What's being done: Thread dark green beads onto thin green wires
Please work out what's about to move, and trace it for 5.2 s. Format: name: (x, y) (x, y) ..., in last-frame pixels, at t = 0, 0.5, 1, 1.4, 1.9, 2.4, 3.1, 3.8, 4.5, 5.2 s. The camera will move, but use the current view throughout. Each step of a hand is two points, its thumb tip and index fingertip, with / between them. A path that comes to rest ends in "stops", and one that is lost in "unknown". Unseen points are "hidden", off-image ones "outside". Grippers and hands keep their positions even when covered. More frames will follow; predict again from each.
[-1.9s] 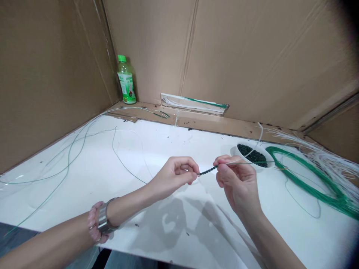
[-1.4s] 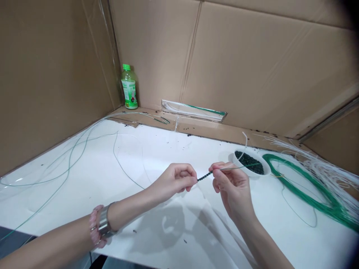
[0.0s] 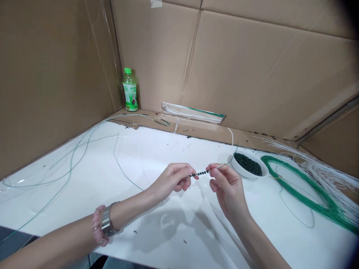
thin wire strung with dark green beads: (200, 173) (201, 171) (187, 191) (169, 192) (173, 194) (178, 195) (182, 195) (183, 193) (179, 193) (195, 198)
left hand: (193, 169)/(197, 181) (187, 177)/(188, 184) (167, 180)/(171, 181) (164, 190)/(174, 176) (160, 188)/(173, 165) (166, 189)/(164, 198) (162, 185)/(160, 194) (159, 184)/(157, 193) stops
right hand: (213, 169)/(212, 172) (219, 161)/(219, 161) (219, 194)/(217, 196) (171, 198)/(167, 190) (183, 195)/(177, 198) (184, 200)/(180, 201) (190, 199)/(188, 201) (206, 198)/(201, 199) (185, 195)/(182, 197) (202, 201)/(197, 195)

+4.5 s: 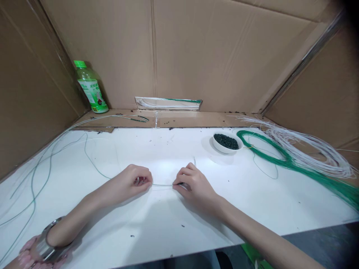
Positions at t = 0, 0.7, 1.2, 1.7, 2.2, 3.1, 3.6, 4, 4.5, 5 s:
thin wire strung with dark green beads: (170, 185) (186, 185) (185, 185) (186, 184) (191, 180) (191, 179) (192, 180) (200, 182) (197, 175) (194, 174)
left hand: (149, 183)/(148, 192) (148, 184)/(146, 192) (161, 183)/(161, 192) (160, 183)/(159, 190) (159, 183)/(158, 191) (159, 183)/(158, 191) (169, 177)/(168, 179) (194, 158)/(194, 161) (200, 160)/(198, 163) (198, 156)/(195, 159)
right hand: (176, 185)/(174, 188) (192, 186)/(187, 181) (193, 183)/(191, 186) (189, 188)/(186, 184) (214, 166)/(210, 163) (198, 161)/(202, 165) (200, 161)/(203, 165) (200, 163)/(200, 166) (198, 152)/(199, 157) (198, 153)/(198, 157)

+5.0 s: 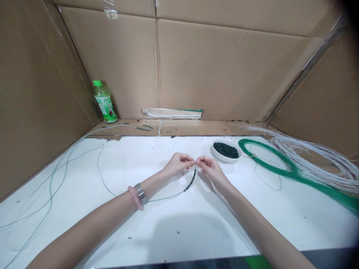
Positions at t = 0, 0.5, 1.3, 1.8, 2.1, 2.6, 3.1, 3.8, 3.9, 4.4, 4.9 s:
thin wire strung with dark green beads: (192, 182) (191, 183) (188, 185) (190, 182) (192, 176) (189, 171) (188, 169) (187, 166) stops
left hand: (196, 164)/(194, 166) (195, 161)/(194, 163) (196, 161)/(195, 164) (178, 189)/(175, 190) (183, 188)/(183, 189) (176, 181)/(167, 184) (174, 177)/(171, 185) (174, 173)/(171, 184) (173, 173)/(173, 183) (177, 174)/(164, 180) (172, 174)/(165, 181)
right hand: (195, 161)/(196, 164) (194, 162)/(196, 167) (192, 165)/(192, 167) (197, 163)/(201, 168) (203, 159)/(206, 163) (206, 158)/(211, 164) (204, 159)/(209, 164) (203, 161)/(208, 167) (201, 162)/(207, 167) stops

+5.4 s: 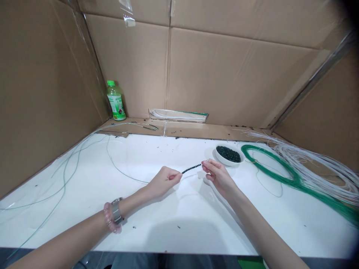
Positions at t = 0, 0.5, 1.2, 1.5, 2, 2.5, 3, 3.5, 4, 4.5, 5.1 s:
thin wire strung with dark green beads: (191, 168) (188, 179) (181, 185) (181, 184) (181, 183) (180, 184) (180, 184) (182, 181) (186, 174) (181, 144) (218, 85)
left hand: (180, 178)/(168, 178) (195, 169)/(198, 181) (188, 170)/(186, 177) (189, 168)/(184, 176) (189, 171)/(183, 179) (191, 171)/(183, 178) (190, 173)/(182, 180) (189, 169)/(191, 181) (175, 181)/(173, 190) (163, 146)/(162, 155) (241, 2)/(221, 28)
right hand: (203, 162)/(207, 170) (197, 162)/(198, 168) (189, 167)/(189, 172) (190, 172)/(185, 172) (193, 173)/(187, 175) (193, 172)/(187, 171) (190, 171)/(188, 174) (191, 170)/(190, 174) (199, 163)/(198, 164) (199, 142)/(199, 141) (214, 113)/(207, 117)

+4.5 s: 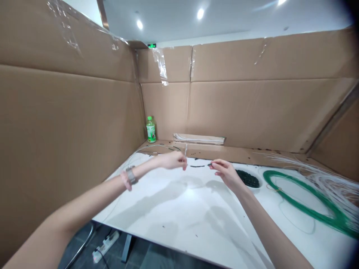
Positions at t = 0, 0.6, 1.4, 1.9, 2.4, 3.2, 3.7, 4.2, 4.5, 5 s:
thin wire strung with dark green beads: (197, 166) (218, 133) (196, 125) (170, 142) (172, 148) (175, 147) stops
left hand: (185, 167)/(184, 173) (217, 111)/(211, 117) (105, 84)/(108, 101) (138, 143)/(138, 143) (144, 146)/(142, 145) (146, 147)/(145, 144) (163, 146)/(163, 143) (172, 139)/(171, 140) (199, 179)/(199, 183) (169, 224)/(176, 217)
right hand: (212, 165)/(212, 164) (218, 148)/(214, 149) (212, 127)/(210, 128) (178, 137)/(178, 136) (178, 143)/(179, 142) (182, 144)/(184, 143) (189, 126)/(186, 125) unknown

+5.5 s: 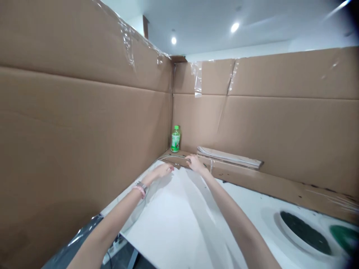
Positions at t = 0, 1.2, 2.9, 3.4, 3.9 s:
thin wire strung with dark green beads: (187, 158) (195, 160) stops
left hand: (174, 173)/(175, 170) (143, 184)/(142, 180) outside outside unknown
right hand: (186, 162)/(187, 159) (180, 157)/(182, 155) outside unknown

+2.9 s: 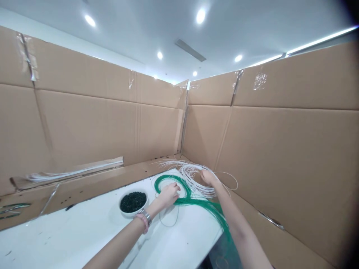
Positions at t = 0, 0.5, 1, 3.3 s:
single white wire: (216, 173) (214, 138) (225, 119) (175, 160)
left hand: (181, 196)/(180, 191) (187, 164)/(186, 162) (197, 105)/(197, 107) (74, 252)/(95, 259)
right hand: (199, 168)/(198, 166) (215, 118)/(217, 116) (234, 84)/(237, 79) unknown

